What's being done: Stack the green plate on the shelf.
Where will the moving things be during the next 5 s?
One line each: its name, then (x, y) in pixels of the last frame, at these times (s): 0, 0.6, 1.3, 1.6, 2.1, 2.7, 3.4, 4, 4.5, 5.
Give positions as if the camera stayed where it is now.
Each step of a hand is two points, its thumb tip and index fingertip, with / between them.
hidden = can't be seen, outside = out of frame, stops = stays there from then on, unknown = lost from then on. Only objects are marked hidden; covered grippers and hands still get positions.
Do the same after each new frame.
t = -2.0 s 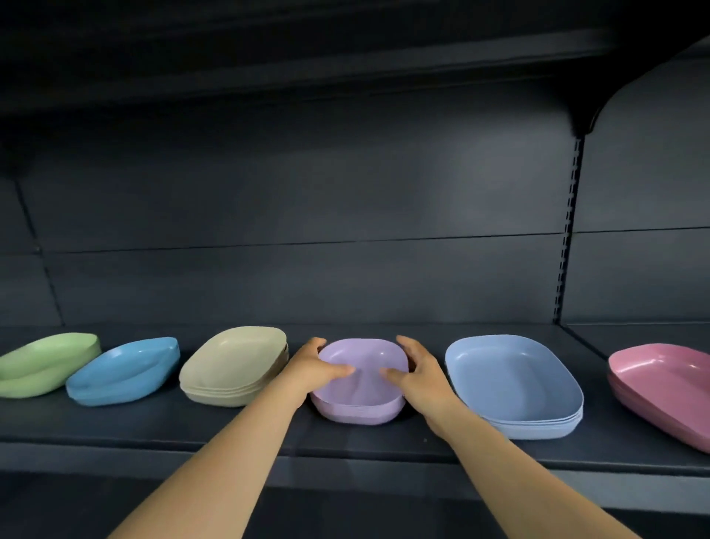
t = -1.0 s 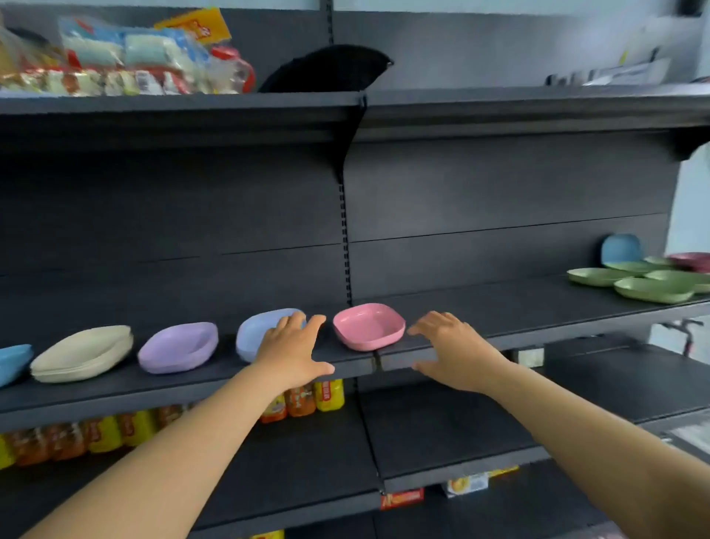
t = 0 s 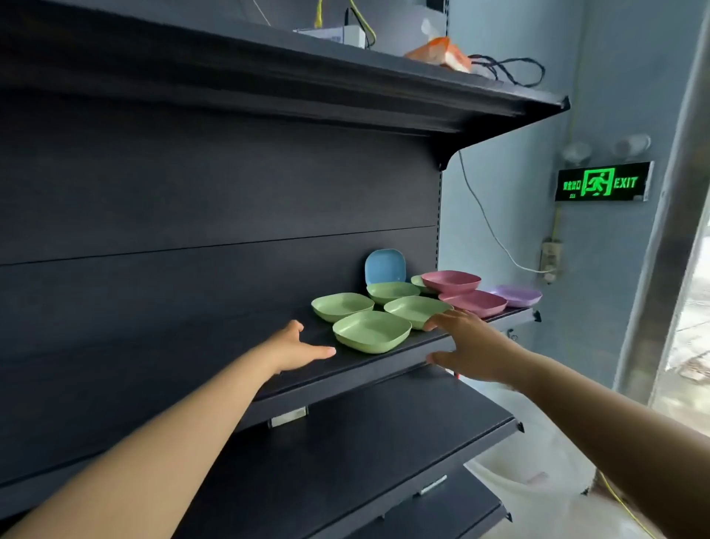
green square plate: (372, 331) (375, 330) (349, 333) (314, 325) (65, 392) outside hidden hidden hidden hidden
green square plate: (416, 310) (419, 311) (403, 319) (388, 327) (291, 344) outside hidden hidden hidden hidden
left hand: (334, 347)/(302, 325) (364, 329)/(342, 332) (337, 342)/(322, 343) (300, 340)/(293, 347) (55, 415)/(31, 431) outside unknown
right hand: (426, 354)/(420, 324) (429, 309)/(444, 293) (415, 329)/(418, 308) (411, 334)/(414, 322) (315, 346)/(314, 341) outside unknown

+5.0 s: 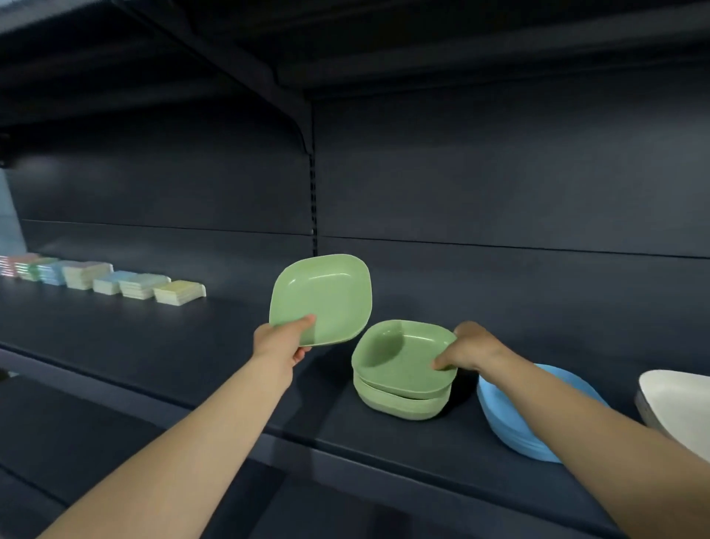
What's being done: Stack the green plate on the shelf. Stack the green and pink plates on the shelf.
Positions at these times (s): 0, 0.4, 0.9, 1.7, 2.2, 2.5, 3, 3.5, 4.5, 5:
green square plate: (321, 299) (325, 286) (234, 280) (254, 326) (266, 363) (268, 369) (271, 376) stops
green square plate: (405, 357) (398, 342) (271, 359) (236, 389) (236, 389) hidden hidden hidden hidden hidden
left hand: (315, 313)/(301, 319) (321, 300)/(309, 304) (237, 295)/(225, 300) (247, 336)/(236, 333) (235, 375)/(240, 336) (237, 382)/(246, 347) (300, 340)/(284, 298) (571, 483)/(519, 375) unknown
right hand: (429, 364)/(448, 344) (433, 353)/(448, 337) (308, 360)/(322, 345) (288, 329)/(291, 317) (311, 376)/(296, 346) (311, 376)/(294, 354) (331, 333)/(329, 297) outside unknown

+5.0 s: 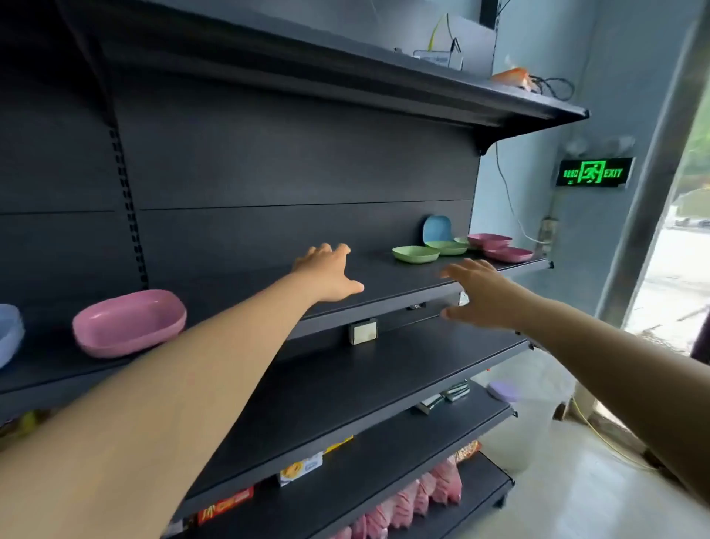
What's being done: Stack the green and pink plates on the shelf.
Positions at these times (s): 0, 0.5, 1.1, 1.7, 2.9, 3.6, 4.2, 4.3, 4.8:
green square plate: (415, 255) (415, 255) (417, 254) (406, 260) (345, 226) (24, 286) outside outside outside
pink square plate: (489, 240) (489, 240) (495, 232) (489, 240) (410, 210) (198, 237) outside outside outside
left hand: (363, 282)/(346, 246) (432, 229)/(417, 209) (433, 244)/(403, 235) (422, 259)/(388, 245) (356, 232)/(338, 229) (29, 299)/outside outside outside outside
right hand: (438, 311)/(436, 269) (482, 253)/(478, 229) (491, 233)/(487, 222) (489, 246)/(500, 244) (417, 209)/(416, 211) (209, 236)/(221, 238) outside outside outside

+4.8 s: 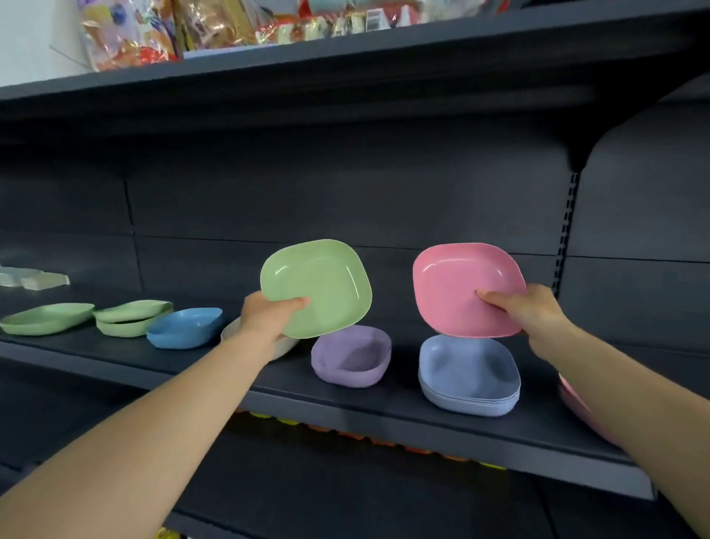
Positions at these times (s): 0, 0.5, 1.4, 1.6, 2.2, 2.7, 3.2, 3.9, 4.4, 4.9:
green square plate: (316, 288) (388, 299) (506, 336) (494, 335) (263, 338) (108, 324) (63, 293) (102, 321) (108, 324) (93, 325)
pink square plate: (469, 289) (635, 356) (653, 414) stops
left hand: (308, 296)/(289, 291) (388, 308)/(367, 303) (544, 347)/(518, 336) (527, 346)/(508, 337) (242, 349)/(226, 333) (45, 329)/(36, 315) (13, 289)/(1, 284) (52, 315)/(48, 301) (57, 325)/(62, 301) (57, 313)/(53, 298)
right hand: (478, 292)/(496, 293) (651, 366)/(675, 365) (638, 376)/(638, 329) (582, 351)/(586, 326) (283, 359)/(292, 339) (87, 334)/(103, 318) (52, 293)/(60, 286) (76, 321)/(88, 298) (82, 322)/(88, 301) (62, 311)/(83, 305)

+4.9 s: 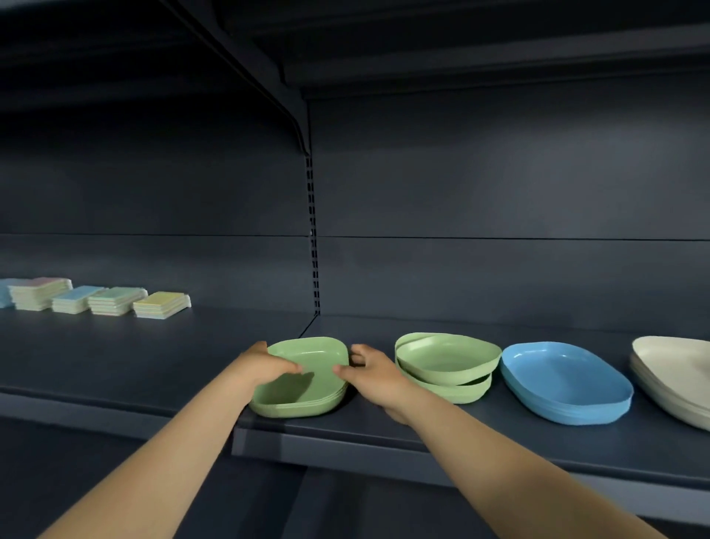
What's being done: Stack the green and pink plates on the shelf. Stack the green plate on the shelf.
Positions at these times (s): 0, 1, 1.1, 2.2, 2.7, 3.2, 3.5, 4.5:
left hand: (302, 368)/(261, 341) (538, 406)/(504, 334) (587, 420)/(543, 344) outside outside unknown
right hand: (332, 367)/(338, 352) (661, 422)/(626, 352) outside/(703, 360) outside outside unknown

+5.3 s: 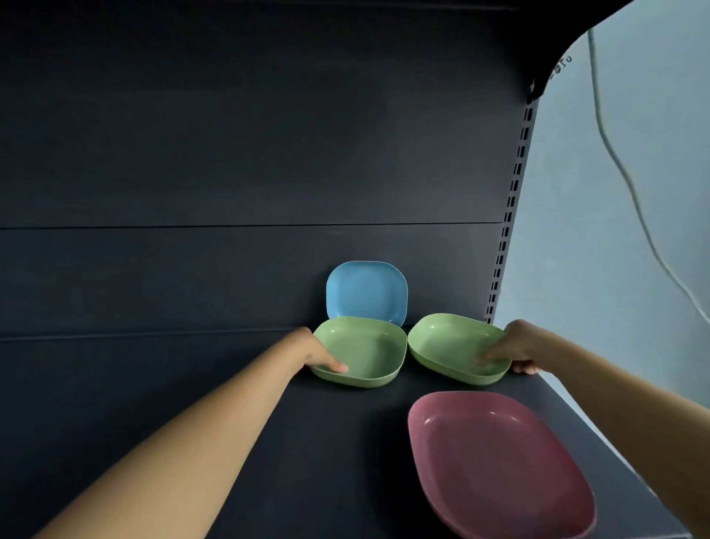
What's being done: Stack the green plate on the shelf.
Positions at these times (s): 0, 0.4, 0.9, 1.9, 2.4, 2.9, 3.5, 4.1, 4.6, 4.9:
green square plate: (359, 350) (330, 335) outside hidden hidden hidden outside outside outside outside
green square plate: (459, 348) (460, 323) (67, 310) outside hidden outside outside hidden hidden hidden
left hand: (347, 363)/(307, 340) (312, 355)/(292, 344) outside unknown
right hand: (473, 362)/(503, 358) (477, 339)/(499, 331) (15, 336)/(70, 305) unknown

